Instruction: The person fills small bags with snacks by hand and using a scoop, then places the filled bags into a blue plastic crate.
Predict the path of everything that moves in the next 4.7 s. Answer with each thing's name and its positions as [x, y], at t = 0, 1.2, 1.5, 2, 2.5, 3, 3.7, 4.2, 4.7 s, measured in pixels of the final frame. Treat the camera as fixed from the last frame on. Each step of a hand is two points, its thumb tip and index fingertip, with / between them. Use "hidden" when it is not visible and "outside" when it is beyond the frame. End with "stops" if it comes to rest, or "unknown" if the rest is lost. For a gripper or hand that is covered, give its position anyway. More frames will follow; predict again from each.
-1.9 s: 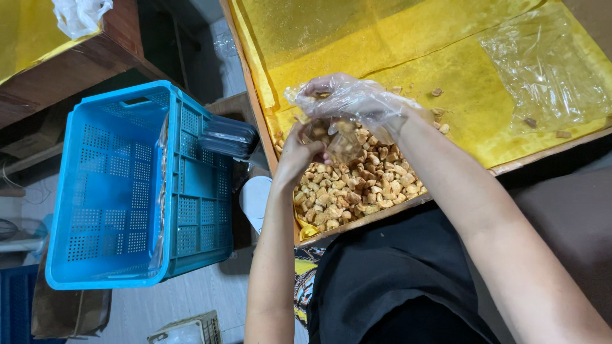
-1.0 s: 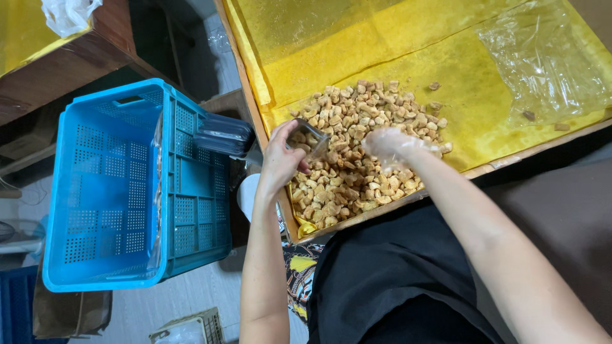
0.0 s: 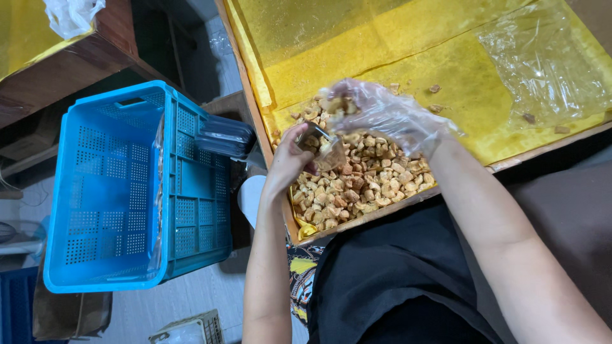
clear stand-up pouch of snacks: [323, 151] [323, 157] [302, 152] [306, 154] [309, 151] [325, 155] [315, 157] [321, 156] [323, 156]
left hand: [310, 155]/[306, 124] [305, 154]/[308, 129] [287, 159]/[284, 131] [291, 159]/[288, 131] [296, 161]/[293, 129] [309, 161]/[310, 130] [299, 163]/[297, 134] [305, 162]/[306, 132] [309, 165]/[309, 133]
right hand: [336, 131]/[329, 107] [345, 141]/[317, 136] [355, 173]/[342, 166] [338, 185]/[322, 175] [338, 143]/[340, 143] [322, 147]/[322, 117] [406, 165]/[396, 165] [385, 191]/[379, 185] [376, 180]/[381, 182]

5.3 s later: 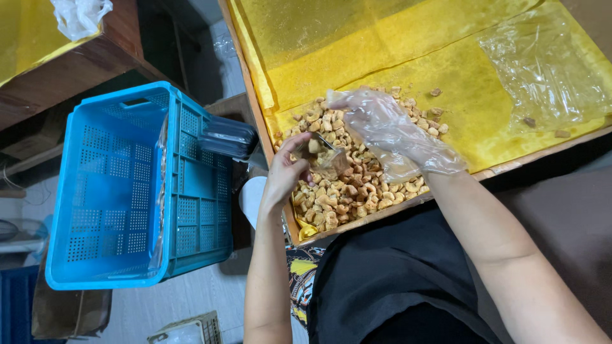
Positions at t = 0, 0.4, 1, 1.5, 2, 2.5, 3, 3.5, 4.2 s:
clear stand-up pouch of snacks: [325, 158] [281, 163] [229, 190] [235, 195] [236, 191] [234, 194] [233, 179] [228, 131] [230, 87]
left hand: [306, 167]/[310, 136] [265, 179]/[263, 145] [216, 195]/[206, 176] [221, 199]/[213, 182] [226, 287]/[218, 289] [238, 211]/[205, 193] [209, 178]/[204, 185] [176, 124]/[155, 114] [242, 129]/[195, 97]
right hand: [350, 122]/[334, 110] [343, 151]/[333, 136] [347, 173]/[341, 160] [344, 173]/[340, 164] [346, 168]/[342, 159] [352, 170]/[345, 161] [344, 168]/[338, 161] [287, 142]/[275, 139] [297, 127]/[277, 121]

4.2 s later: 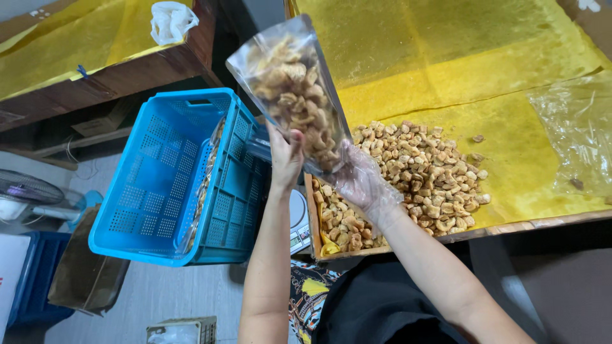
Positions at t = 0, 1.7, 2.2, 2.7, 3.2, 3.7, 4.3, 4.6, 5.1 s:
clear stand-up pouch of snacks: [295, 97] [339, 152] [344, 165] [349, 172] [346, 167] [341, 178] [346, 207] [349, 251] [345, 261]
left hand: [302, 133]/[263, 101] [316, 147]/[329, 130] [325, 170]/[335, 148] [330, 166]/[345, 146] [325, 166]/[337, 146] [334, 194]/[334, 166] [339, 173]/[327, 177] [336, 208]/[325, 210] [321, 217]/[325, 209]
right hand: [346, 142]/[328, 134] [396, 163]/[394, 155] [371, 198]/[371, 182] [350, 150]/[343, 137] [383, 153]/[375, 139] [348, 185]/[339, 160] [347, 173]/[346, 163] [342, 208]/[339, 199] [346, 207]/[345, 209]

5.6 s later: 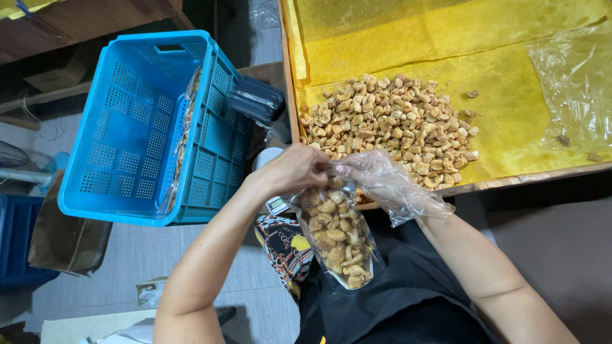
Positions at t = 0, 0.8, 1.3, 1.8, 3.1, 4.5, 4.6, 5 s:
clear stand-up pouch of snacks: [338, 227] [316, 234] [112, 147] [175, 200] [164, 201] stops
silver-backed stand-up pouch: hidden hidden hidden hidden hidden [350, 145] [355, 134] [360, 126]
left hand: [322, 178]/[321, 178] [293, 192]/[299, 193] [88, 150]/[96, 127] [156, 201]/[159, 188] [267, 124]/[265, 123] [371, 166]/[364, 169] [370, 162]/[364, 163] [364, 159]/[372, 155]
right hand: [339, 173]/[338, 176] [306, 180]/[299, 182] [128, 127]/[102, 120] [162, 186]/[152, 187] [332, 127]/[332, 117] [379, 159]/[371, 167] [379, 157]/[372, 165] [374, 154]/[372, 159]

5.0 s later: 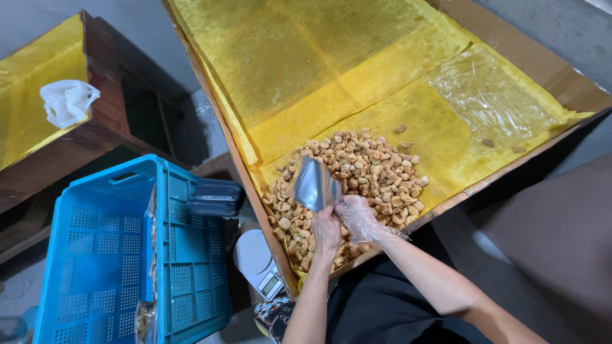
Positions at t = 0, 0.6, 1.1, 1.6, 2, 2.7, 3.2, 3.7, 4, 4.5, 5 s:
silver-backed stand-up pouch: [316, 184] [311, 197] [313, 187] [329, 193] [324, 204] [326, 201] [333, 193] [342, 187] [323, 174] [297, 184] [295, 187]
left hand: [330, 213]/[337, 206] [330, 216]/[337, 195] [327, 216]/[309, 189] [285, 204]/[283, 198] [282, 206]/[274, 195] [296, 205]/[297, 205] [293, 201]/[298, 203] [296, 191]/[287, 184] [322, 189]/[331, 182] [287, 199]/[286, 169] [284, 201]/[284, 171]
right hand: [337, 206]/[337, 211] [342, 193]/[344, 189] [335, 198]/[337, 195] [347, 185]/[342, 179] [349, 193]/[353, 185] [342, 203]/[345, 191] [361, 190]/[362, 179] [343, 193]/[345, 181] [327, 183]/[323, 180] [378, 172]/[402, 155] [337, 210]/[333, 185]

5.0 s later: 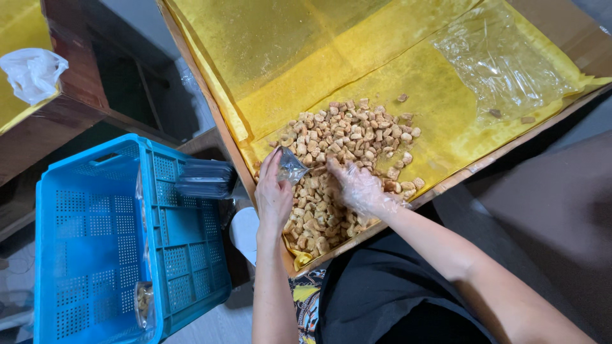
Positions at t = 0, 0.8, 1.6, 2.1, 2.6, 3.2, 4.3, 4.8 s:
silver-backed stand-up pouch: [291, 167] [324, 158] [316, 152] [306, 159] [283, 169] [289, 171] [317, 160] [316, 160]
left hand: [279, 182]/[277, 150] [324, 168]/[310, 136] [323, 169]/[301, 141] [299, 173]/[279, 140] [273, 183]/[254, 155] [281, 187]/[262, 157] [322, 170]/[301, 139] [321, 170]/[303, 138]
right hand: [336, 188]/[332, 160] [360, 89]/[330, 95] [315, 109]/[325, 95] [343, 130]/[345, 117] [345, 205]/[333, 170] [354, 204]/[334, 180] [324, 97]/[314, 103] [309, 102]/[306, 100]

